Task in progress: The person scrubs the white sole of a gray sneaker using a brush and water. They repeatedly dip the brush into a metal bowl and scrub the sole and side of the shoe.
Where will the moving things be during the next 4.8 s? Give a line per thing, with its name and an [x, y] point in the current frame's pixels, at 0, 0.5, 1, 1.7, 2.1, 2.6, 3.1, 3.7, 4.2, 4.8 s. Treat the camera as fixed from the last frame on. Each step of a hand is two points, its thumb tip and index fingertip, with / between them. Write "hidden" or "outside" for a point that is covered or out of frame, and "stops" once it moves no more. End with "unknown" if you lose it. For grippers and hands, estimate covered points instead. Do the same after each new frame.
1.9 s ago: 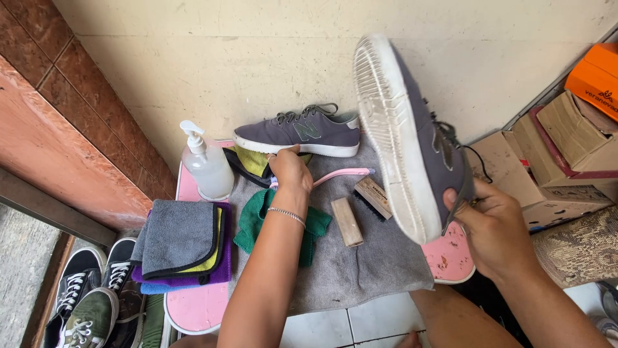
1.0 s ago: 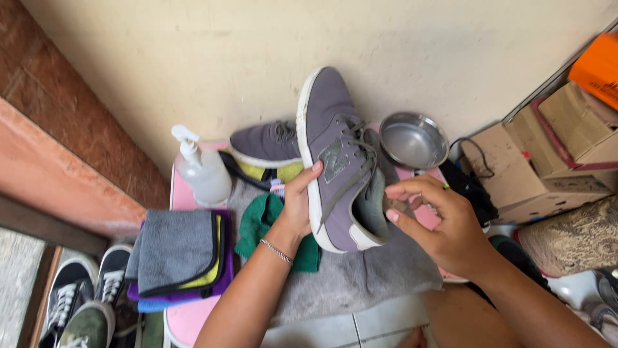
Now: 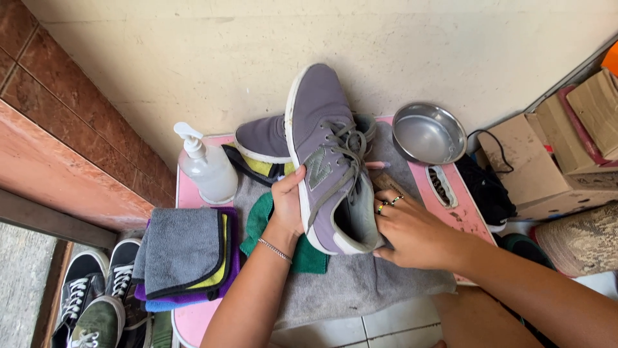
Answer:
gray sneaker with white sole: [331, 162] [354, 177] [351, 181] [347, 179] [347, 178] [329, 169] [340, 172] [326, 170] [328, 171] [327, 163]
left hand: [304, 170]/[330, 156] [336, 187]/[359, 179] [329, 185]/[349, 184] [325, 183]/[341, 176] [323, 183]/[342, 174] [317, 171]/[356, 147] [321, 187]/[337, 171] [296, 176]/[318, 162] [301, 178]/[318, 163] [283, 150]/[320, 137]
right hand: [376, 253]/[371, 232] [387, 207]/[382, 194] [417, 194]/[409, 219] [393, 217]/[395, 200] [399, 210]/[394, 198] [393, 225]/[386, 205] [385, 218]/[381, 212] [418, 195]/[411, 177] [375, 255]/[360, 217] [380, 251]/[380, 172]

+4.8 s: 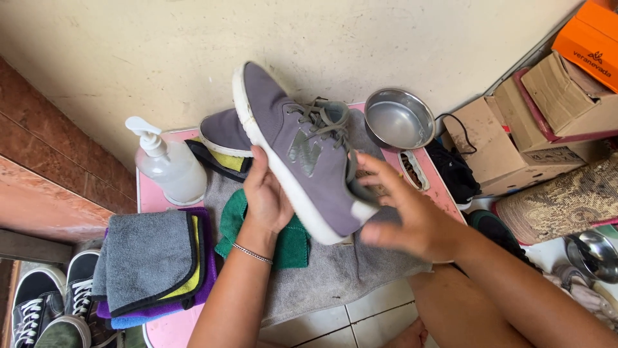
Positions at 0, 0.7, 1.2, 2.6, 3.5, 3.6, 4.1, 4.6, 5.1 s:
gray sneaker with white sole: [302, 155] [308, 165] [280, 187] [307, 206] [305, 204] [305, 204] [307, 203] [308, 204] [310, 209]
wooden brush with black bristles: [371, 181] [371, 181] [371, 181] [402, 109] [399, 114] [400, 113] [413, 101] [410, 104] [367, 189]
left hand: [254, 143]/[293, 127] [245, 171]/[272, 134] [231, 164]/[268, 128] [277, 221]/[299, 167] [273, 216]/[296, 167] [272, 216]/[296, 166] [274, 215]/[298, 164] [275, 212]/[299, 165] [273, 203]/[299, 164]
right hand: [363, 242]/[357, 161] [371, 200]/[344, 198] [395, 209]/[368, 174] [379, 117]/[419, 110] [378, 124]/[413, 109] [378, 123]/[413, 109] [393, 111]/[427, 89] [397, 119]/[422, 81] [376, 223]/[363, 163]

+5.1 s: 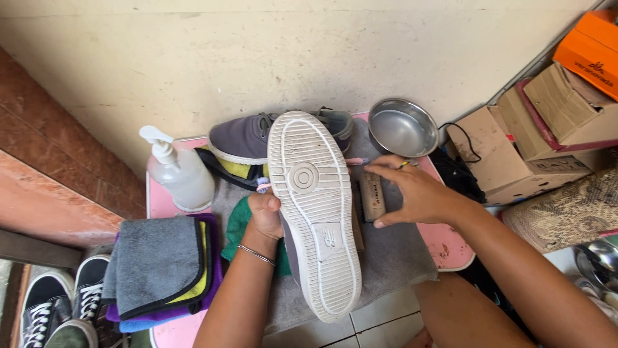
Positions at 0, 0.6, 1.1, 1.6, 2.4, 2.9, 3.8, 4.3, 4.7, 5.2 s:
gray sneaker with white sole: [315, 215] [297, 215] [317, 216] [341, 222] [332, 238] [337, 243] [334, 238] [337, 232] stops
wooden brush with black bristles: [372, 194] [372, 194] [373, 194] [400, 144] [339, 201] [358, 137] [358, 152] [402, 116] [396, 125] [410, 108]
plain wooden block brush: [358, 232] [368, 206] [396, 196] stops
left hand: [279, 207]/[305, 170] [271, 200]/[303, 162] [280, 200]/[310, 167] [308, 188]/[324, 165] [311, 167]/[338, 174] [317, 171]/[340, 171] [305, 172]/[339, 175] [302, 175]/[331, 167] stops
right hand: [381, 229]/[367, 169] [382, 239]/[358, 185] [402, 229]/[383, 171] [392, 177]/[408, 117] [332, 233]/[325, 175] [346, 155]/[352, 112] [347, 169]/[350, 125] [389, 119]/[416, 110] [383, 124]/[412, 117] [392, 111]/[417, 97]

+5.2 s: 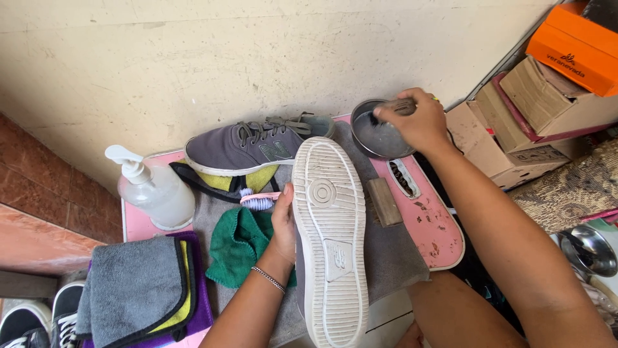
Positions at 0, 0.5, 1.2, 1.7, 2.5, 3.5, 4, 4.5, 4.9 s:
gray sneaker with white sole: [330, 242] [334, 247] [326, 250] [328, 251] [321, 250] [323, 249] [319, 251] [318, 245] [320, 246]
wooden brush with black bristles: [392, 110] [335, 162] [321, 244] [328, 214] [326, 255] [361, 177] [314, 184] [318, 220] [335, 153]
left hand: [290, 184]/[318, 174] [302, 180]/[330, 175] [300, 178]/[342, 186] [302, 180]/[326, 183] [291, 178]/[331, 179] [294, 180]/[326, 183] [294, 180]/[319, 184] [289, 176]/[314, 184] [289, 177]/[323, 179]
right hand: [374, 114]/[398, 99] [330, 195]/[332, 136] [329, 283]/[296, 226] [332, 244]/[308, 190] [329, 294]/[302, 231] [357, 207]/[350, 154] [302, 211]/[300, 154] [315, 245]/[303, 184] [322, 172]/[328, 123]

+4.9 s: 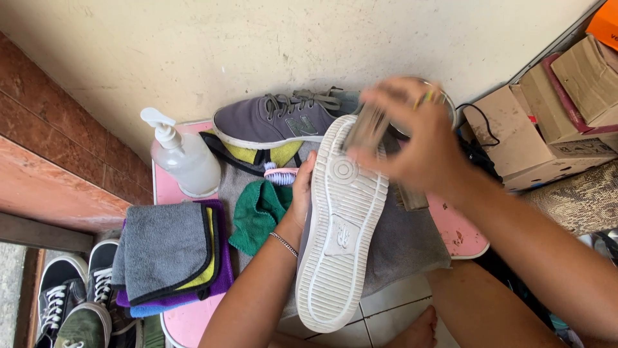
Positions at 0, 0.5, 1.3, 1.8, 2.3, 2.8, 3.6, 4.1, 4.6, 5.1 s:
wooden brush with black bristles: [367, 129] [375, 231] [338, 187] [340, 184] [353, 112] [369, 123] [382, 119] [346, 129] [356, 140] [392, 134]
right hand: [351, 148]/[362, 96] [370, 262]/[360, 199] [332, 218]/[316, 161] [334, 214]/[317, 158] [336, 144]/[343, 87] [358, 144]/[365, 91] [370, 140]/[377, 91] [332, 145]/[340, 93] [344, 165]/[349, 107] [385, 161]/[384, 108]

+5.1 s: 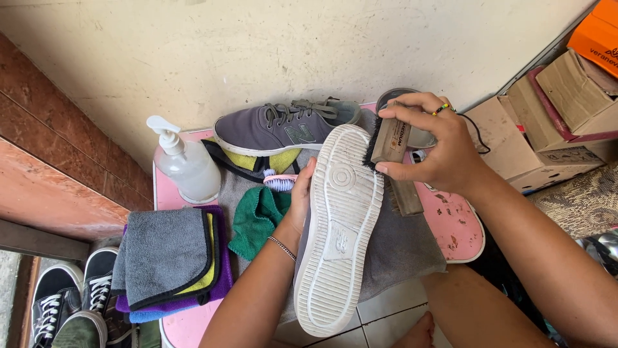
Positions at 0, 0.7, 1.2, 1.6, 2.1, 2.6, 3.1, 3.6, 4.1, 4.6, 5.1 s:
wooden brush with black bristles: [388, 141] [368, 282] [359, 307] [361, 308] [360, 291] [366, 268] [372, 246] [378, 228] [381, 222] [384, 196] [382, 125]
right hand: [382, 167]/[380, 117] [365, 325]/[349, 270] outside/[339, 305] outside/[339, 298] [361, 333]/[342, 280] [367, 300]/[351, 256] [368, 278]/[359, 233] [373, 258]/[368, 215] [377, 250]/[370, 209] [377, 232]/[374, 182] [370, 148]/[379, 102]

